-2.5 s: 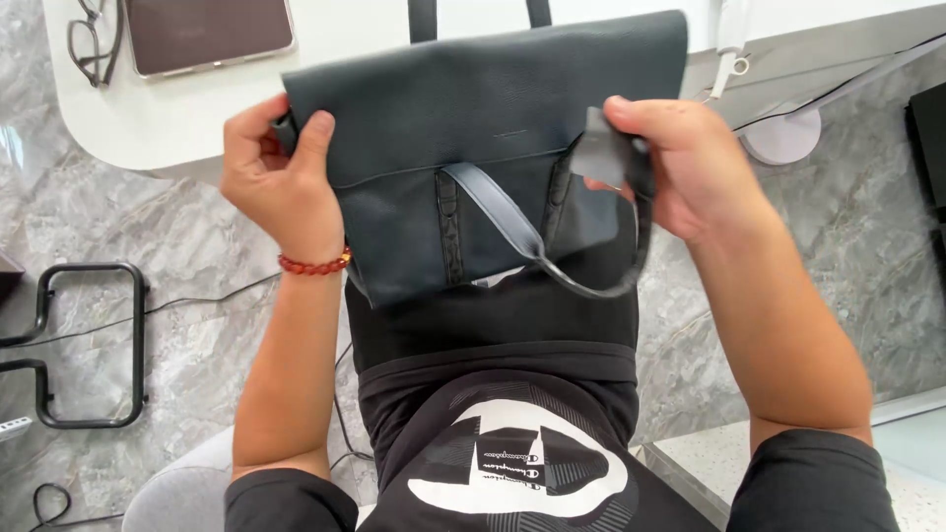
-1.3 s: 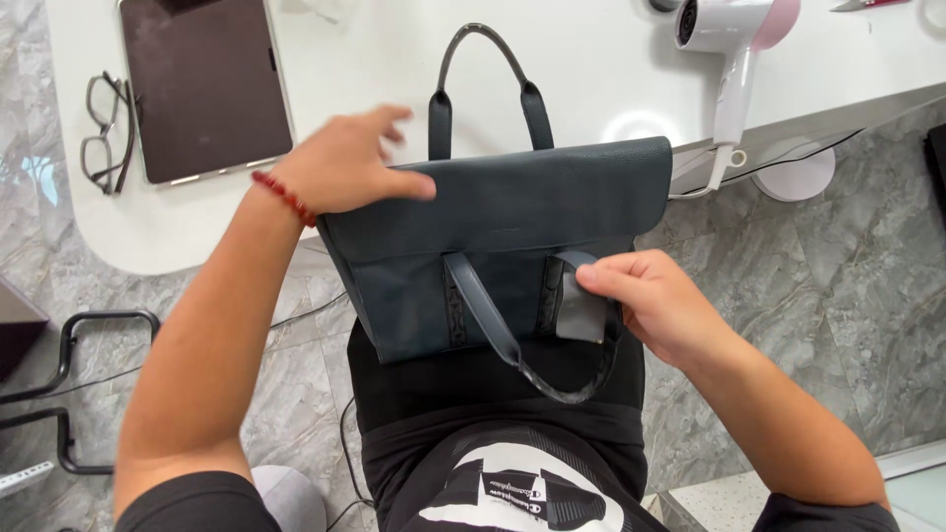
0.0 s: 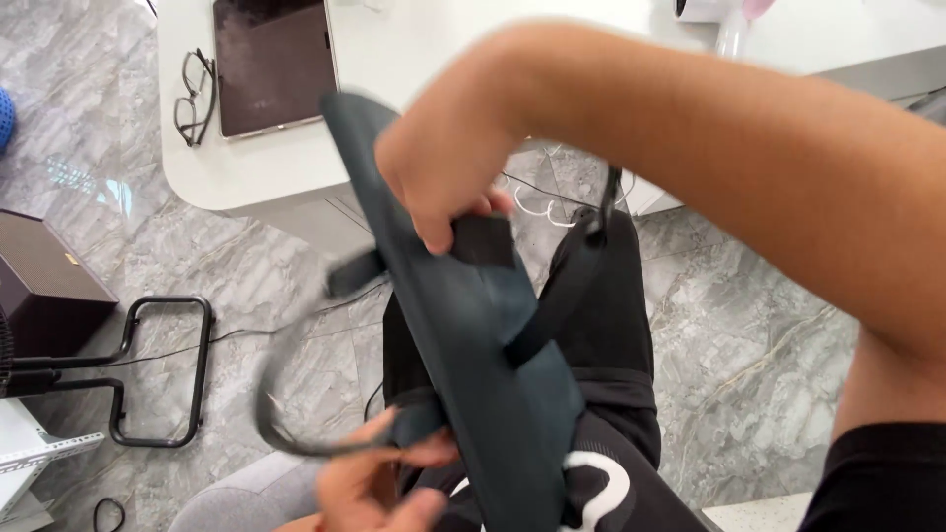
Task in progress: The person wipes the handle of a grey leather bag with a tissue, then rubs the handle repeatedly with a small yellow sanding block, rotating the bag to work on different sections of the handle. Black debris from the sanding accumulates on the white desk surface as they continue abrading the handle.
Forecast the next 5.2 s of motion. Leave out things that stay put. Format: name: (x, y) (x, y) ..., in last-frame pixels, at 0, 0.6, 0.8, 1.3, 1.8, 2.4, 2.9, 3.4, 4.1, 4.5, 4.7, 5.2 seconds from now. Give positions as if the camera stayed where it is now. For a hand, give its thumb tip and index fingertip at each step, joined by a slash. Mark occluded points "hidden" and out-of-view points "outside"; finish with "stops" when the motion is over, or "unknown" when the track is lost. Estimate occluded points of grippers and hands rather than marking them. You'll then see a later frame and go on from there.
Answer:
dark grey leather bag: (476, 325) (515, 381) (504, 371) (492, 343) (488, 328) (524, 272) (526, 249) (520, 183) (506, 173) (500, 155) (498, 148) (511, 190)
yellow and black sandpaper piece: (482, 239) (540, 321) (560, 354) (601, 417) (630, 412) (760, 246) (761, 246) (551, 120) (564, 143) (577, 132) (579, 128) (607, 183)
left hand: (439, 488)/(425, 442) (487, 319)/(503, 305) (492, 300)/(474, 308) (468, 258)/(458, 283) (462, 233)/(452, 259) (486, 165)/(478, 203) (484, 147)/(476, 184) (484, 142)/(478, 178) (482, 99)/(484, 97) (472, 106)/(481, 109) (472, 105)/(481, 110) (468, 114)/(478, 98)
right hand: (441, 247)/(477, 229) (499, 321)/(523, 318) (624, 241)/(612, 240) (631, 408)/(615, 397) (655, 382)/(633, 401) (787, 230)/(735, 247) (786, 217)/(740, 244) (561, 93)/(554, 115) (563, 119)/(558, 146) (573, 107)/(573, 143) (575, 104)/(575, 140) (619, 158)/(607, 171)

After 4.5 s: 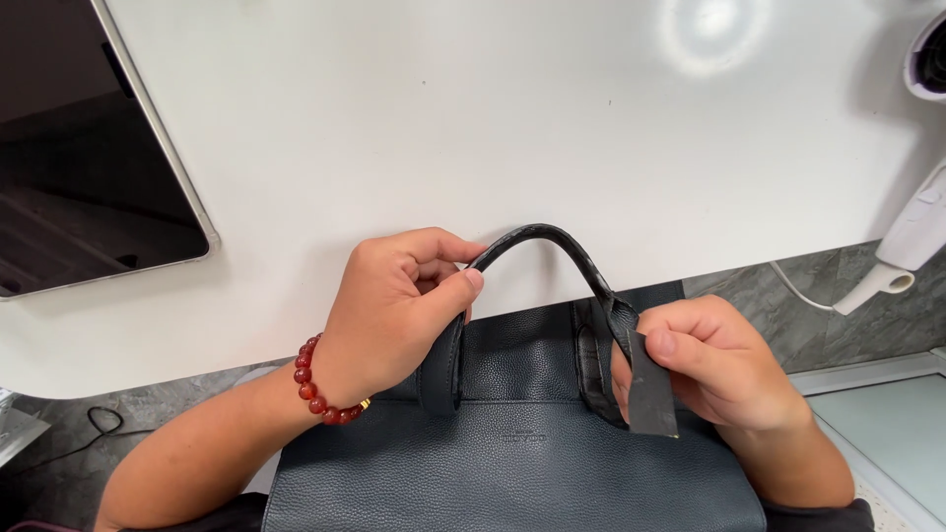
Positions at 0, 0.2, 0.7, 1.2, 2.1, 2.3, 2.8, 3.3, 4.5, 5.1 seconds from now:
dark grey leather bag: (520, 426) (519, 421) (524, 405) (523, 385) (492, 406) (502, 461) (535, 441) (484, 360) (473, 259) (479, 261)
yellow and black sandpaper piece: (650, 384) (657, 394) (650, 311) hidden hidden (716, 368) (597, 75) (588, 59) (513, 152) (559, 132)
left hand: (474, 277)/(487, 261) (474, 280)/(487, 267) (469, 357)/(490, 320) (477, 395)/(497, 362) (453, 180)/(474, 175) (452, 205)/(481, 182) (456, 216)/(480, 196) (441, 194)/(442, 170) (449, 197)/(479, 134) (476, 175)/(446, 134)
right hand: (654, 331)/(636, 383) (661, 340)/(643, 392) (679, 282)/(654, 282) (560, 237)/(558, 218) (591, 286)/(584, 290) (745, 379)/(734, 359) (626, 91)/(629, 74) (627, 48)/(629, 55) (540, 176)/(521, 136) (601, 140)/(587, 39)

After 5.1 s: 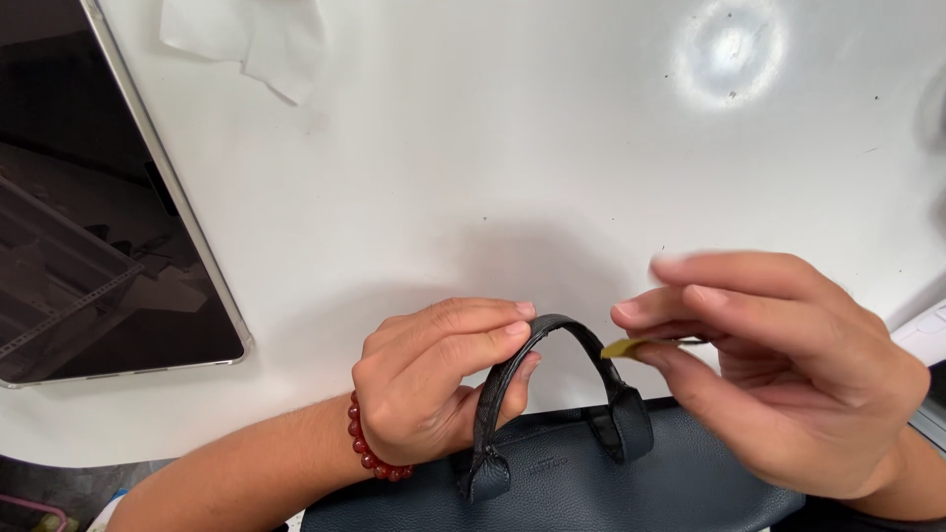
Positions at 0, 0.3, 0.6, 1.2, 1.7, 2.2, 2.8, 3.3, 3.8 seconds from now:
dark grey leather bag: (550, 470) (543, 474) (529, 472) (535, 470) (540, 464) (553, 455) (561, 458) (561, 453) (557, 464)
yellow and black sandpaper piece: (636, 346) (596, 347) (571, 353) (559, 372) (553, 367) (619, 351) (577, 368) (594, 387) (568, 359)
left hand: (540, 344)/(522, 323) (540, 344)/(521, 321) (537, 344)/(516, 324) (547, 387)/(523, 353) (550, 382)/(527, 351) (538, 375)/(520, 352) (550, 384)/(534, 355) (550, 395)/(528, 366) (543, 390)/(523, 362)
right hand: (671, 349)/(682, 281) (628, 337)/(622, 323) (594, 347)/(589, 335) (578, 368)/(573, 353) (563, 369)/(564, 354) (652, 349)/(654, 325) (596, 374)/(596, 354) (616, 388)/(622, 367) (563, 390)/(571, 315)

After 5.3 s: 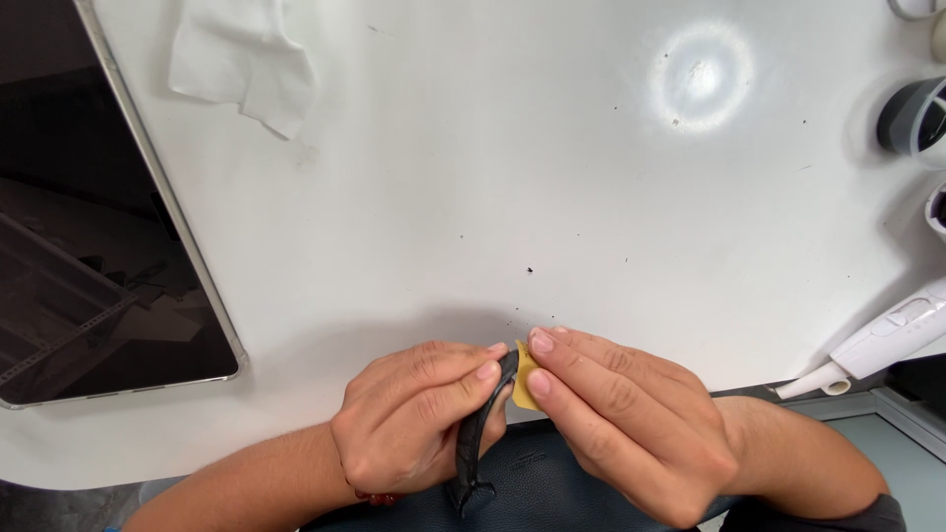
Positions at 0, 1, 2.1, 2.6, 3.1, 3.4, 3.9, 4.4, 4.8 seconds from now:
yellow and black sandpaper piece: (526, 378) (553, 386) (556, 374) (529, 387) (556, 371) (567, 359) (600, 316) (567, 349) (545, 375)
left hand: (516, 373)/(494, 359) (517, 386)/(499, 371) (524, 382)/(497, 365) (533, 384)/(503, 363) (527, 373)/(500, 360) (523, 369)/(498, 358) (515, 358)/(496, 354) (520, 361)/(500, 357) (514, 368)/(498, 362)
right hand: (564, 376)/(550, 357) (580, 383)/(567, 360) (580, 388)/(559, 353) (551, 381)/(548, 371) (583, 362)/(583, 356) (596, 359)/(596, 342) (630, 321)/(615, 308) (585, 356)/(583, 338) (570, 385)/(569, 358)

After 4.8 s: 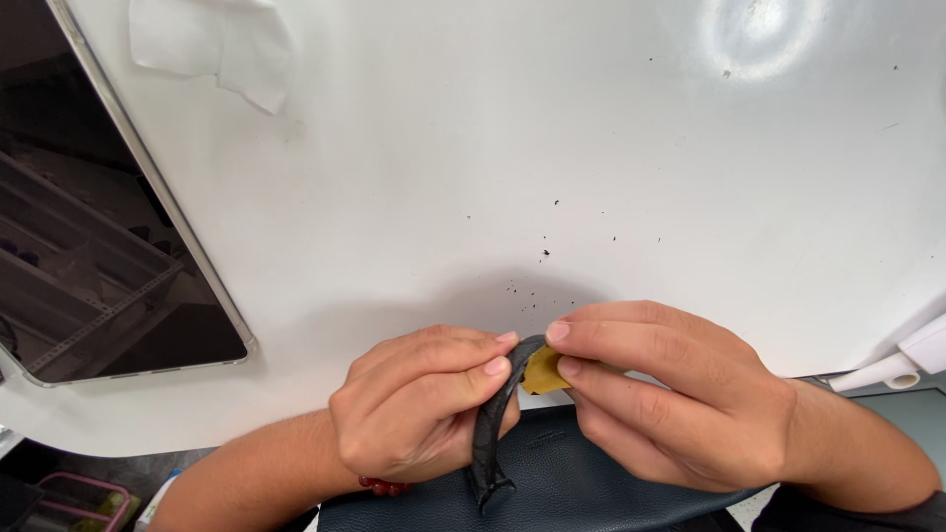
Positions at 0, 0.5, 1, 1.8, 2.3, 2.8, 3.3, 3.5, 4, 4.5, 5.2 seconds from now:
yellow and black sandpaper piece: (545, 371) (557, 364) (544, 371) (545, 378) (591, 347) (541, 401) (608, 352) (633, 340) (559, 363) (572, 356) (567, 345)
left hand: (515, 362)/(494, 357) (522, 377)/(500, 365) (522, 382)/(497, 370) (527, 385)/(500, 373) (509, 364)/(496, 363) (524, 388)/(490, 373) (509, 371)/(492, 370) (511, 368)/(494, 367) (527, 380)/(501, 376) (523, 388)/(492, 382) (523, 389)/(492, 386)
right hand: (573, 381)/(569, 354) (589, 367)/(579, 339) (563, 361)/(553, 337) (568, 359)/(554, 338) (599, 344)/(584, 314) (574, 369)/(554, 353) (626, 341)/(609, 321) (642, 348)/(627, 331) (555, 385)/(556, 363) (554, 383)/(555, 356) (568, 365)/(564, 344)

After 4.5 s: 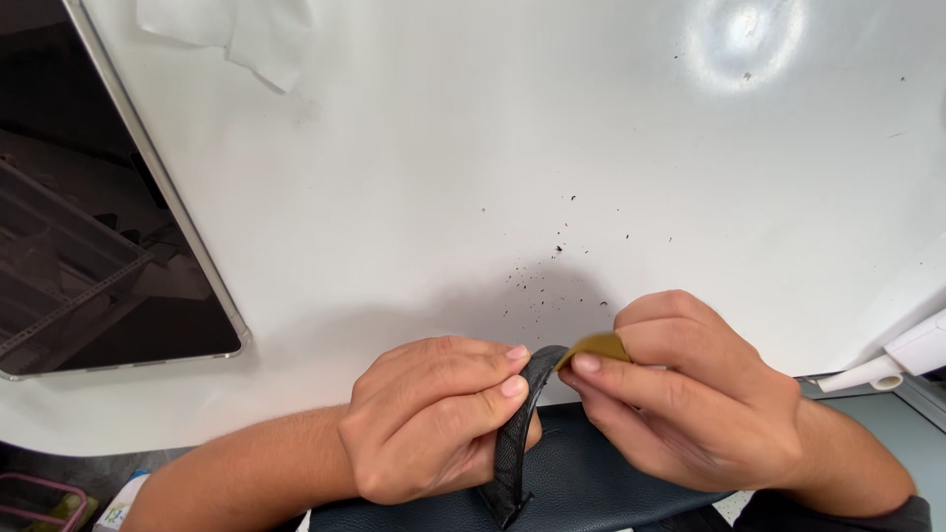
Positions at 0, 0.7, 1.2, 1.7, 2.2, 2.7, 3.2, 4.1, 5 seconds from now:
yellow and black sandpaper piece: (594, 350) (589, 339) (614, 357) (594, 355) (634, 332) (640, 292) (599, 346) (552, 370) (577, 382)
left hand: (542, 383)/(513, 376) (541, 383)/(513, 381) (540, 381)/(518, 367) (543, 405)/(519, 395) (538, 384)/(513, 382) (530, 370)/(514, 367) (519, 365)/(503, 367) (550, 402)/(515, 391) (532, 396)/(493, 405)
right hand: (572, 378)/(579, 351) (588, 359)/(588, 338) (603, 386)/(608, 344) (597, 364)/(589, 339) (635, 344)/(629, 308) (648, 347)/(648, 278) (619, 365)/(628, 319) (566, 399)/(568, 379) (569, 390)/(572, 346)

